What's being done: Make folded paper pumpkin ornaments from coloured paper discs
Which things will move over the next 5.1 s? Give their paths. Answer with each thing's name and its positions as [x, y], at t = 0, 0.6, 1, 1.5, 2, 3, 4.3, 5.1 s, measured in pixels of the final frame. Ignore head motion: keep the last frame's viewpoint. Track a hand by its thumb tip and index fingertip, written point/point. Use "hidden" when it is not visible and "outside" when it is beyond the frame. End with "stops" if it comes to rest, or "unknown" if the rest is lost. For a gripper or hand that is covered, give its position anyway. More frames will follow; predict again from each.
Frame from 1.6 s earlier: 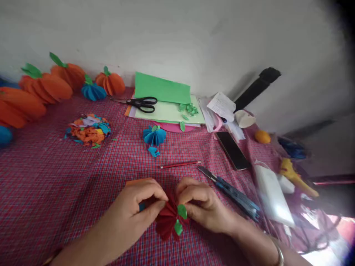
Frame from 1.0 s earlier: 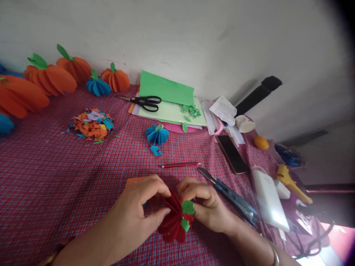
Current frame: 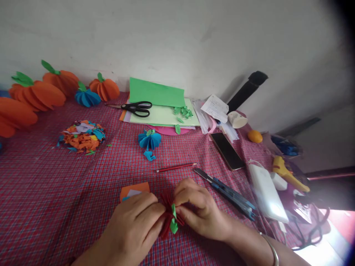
red paper pumpkin with green leaves: [170, 215] [171, 213] [171, 212] [171, 212] [177, 206] [175, 204] [173, 215] [171, 208]
left hand: [160, 208]/[165, 219] [161, 208]/[168, 218] [161, 206]/[170, 211] [161, 206]/[169, 217] [160, 198]/[164, 191] [158, 216]/[169, 203] [165, 205]/[171, 214] [167, 202]/[170, 196]
right hand: [176, 208]/[175, 212] [176, 208]/[177, 212] [175, 208]/[176, 212] [174, 206]/[175, 211] [179, 200]/[181, 197] [178, 196]/[180, 197] [176, 206]/[177, 212] [172, 204]/[174, 204]

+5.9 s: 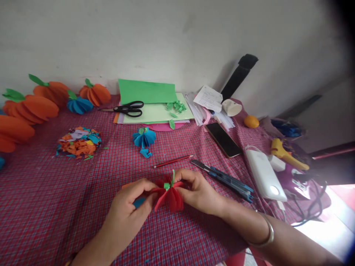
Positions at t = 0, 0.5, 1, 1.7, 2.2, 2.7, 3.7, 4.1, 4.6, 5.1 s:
red paper pumpkin with green leaves: [169, 194] [169, 203] [166, 200] [166, 189] [169, 192] [167, 190] [167, 193] [167, 191] [166, 194] [166, 195]
left hand: [159, 191]/[163, 198] [158, 199]/[163, 209] [159, 190]/[158, 187] [154, 190]/[158, 194] [152, 191]/[160, 190] [159, 203]/[160, 197] [153, 201]/[166, 194] [162, 207]/[166, 202] [158, 194]/[161, 200] [156, 195]/[161, 203]
right hand: [170, 192]/[174, 191] [171, 199]/[170, 203] [171, 197]/[172, 199] [171, 191]/[172, 191] [171, 191]/[171, 197] [171, 189]/[173, 196] [171, 196]/[173, 198] [167, 195]/[173, 199] [168, 197]/[172, 202] [169, 199]/[173, 203]

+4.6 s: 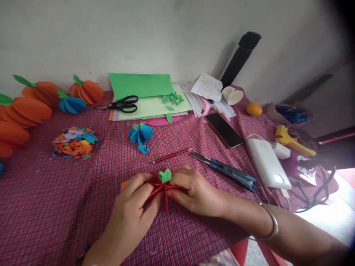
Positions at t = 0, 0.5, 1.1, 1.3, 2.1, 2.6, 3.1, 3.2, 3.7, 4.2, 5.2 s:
red paper pumpkin with green leaves: [165, 189] [165, 190] [162, 187] [160, 187] [162, 181] [162, 185] [159, 179] [159, 178] [161, 178] [156, 177] [102, 170]
left hand: [157, 190]/[160, 195] [154, 191]/[160, 198] [152, 189]/[160, 193] [150, 186]/[161, 188] [153, 184]/[155, 188] [159, 189]/[164, 190] [152, 185]/[157, 190] [150, 185]/[157, 186] [152, 182]/[156, 181] [150, 181]/[155, 181] [94, 177]/[92, 184]
right hand: [167, 192]/[171, 197] [168, 194]/[172, 198] [172, 188]/[168, 187] [174, 185]/[166, 187] [172, 185]/[174, 190] [168, 187]/[171, 193] [167, 193]/[168, 195] [167, 193]/[167, 193] [166, 193]/[172, 198] [166, 206]/[163, 195] [173, 174]/[171, 180]

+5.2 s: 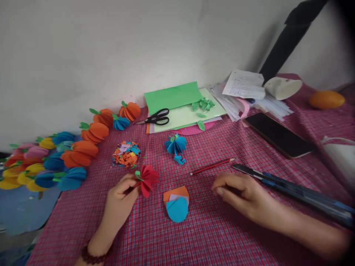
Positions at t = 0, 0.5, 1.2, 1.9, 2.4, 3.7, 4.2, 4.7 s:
left hand: [142, 185]/[141, 192] [140, 188]/[133, 196] [134, 184]/[140, 181] [139, 184]/[143, 184] [140, 183]/[144, 185] [139, 183]/[143, 181] stops
right hand: [216, 190]/[215, 196] [218, 192]/[218, 198] [216, 188]/[217, 195] [170, 195]/[160, 193] [171, 195]/[158, 196] [172, 189]/[154, 184] [173, 189]/[157, 185] [171, 188]/[154, 181]

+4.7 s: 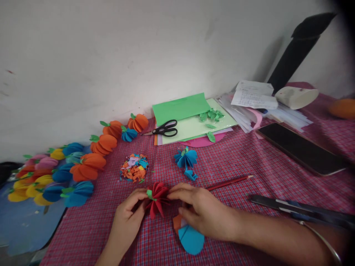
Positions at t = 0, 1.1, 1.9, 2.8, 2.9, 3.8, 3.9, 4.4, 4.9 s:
right hand: [184, 209]/[165, 201] [189, 206]/[180, 214] [187, 205]/[178, 212] [186, 205]/[169, 198] [185, 204]/[168, 199] [183, 203]/[168, 199] [182, 203]/[167, 199] [181, 206]/[166, 202] [182, 213]/[162, 208]

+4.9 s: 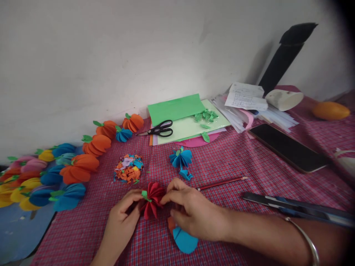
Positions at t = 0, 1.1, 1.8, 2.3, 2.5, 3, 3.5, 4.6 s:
red paper pumpkin with green leaves: [152, 200] [152, 200] [152, 208] [154, 210] [154, 212] [153, 215] [154, 210] [154, 208]
left hand: [143, 202]/[148, 198] [131, 198]/[136, 192] [143, 187]/[148, 181] [147, 208]/[151, 193] [146, 213]/[149, 197] [143, 214]/[143, 205] [140, 211]/[142, 216] [144, 208]/[155, 192]
right hand: [177, 213]/[157, 208] [177, 211]/[159, 204] [177, 208]/[160, 201] [176, 206]/[161, 201] [176, 209]/[161, 204] [173, 213]/[161, 210] [173, 214]/[160, 215] [173, 212]/[158, 211]

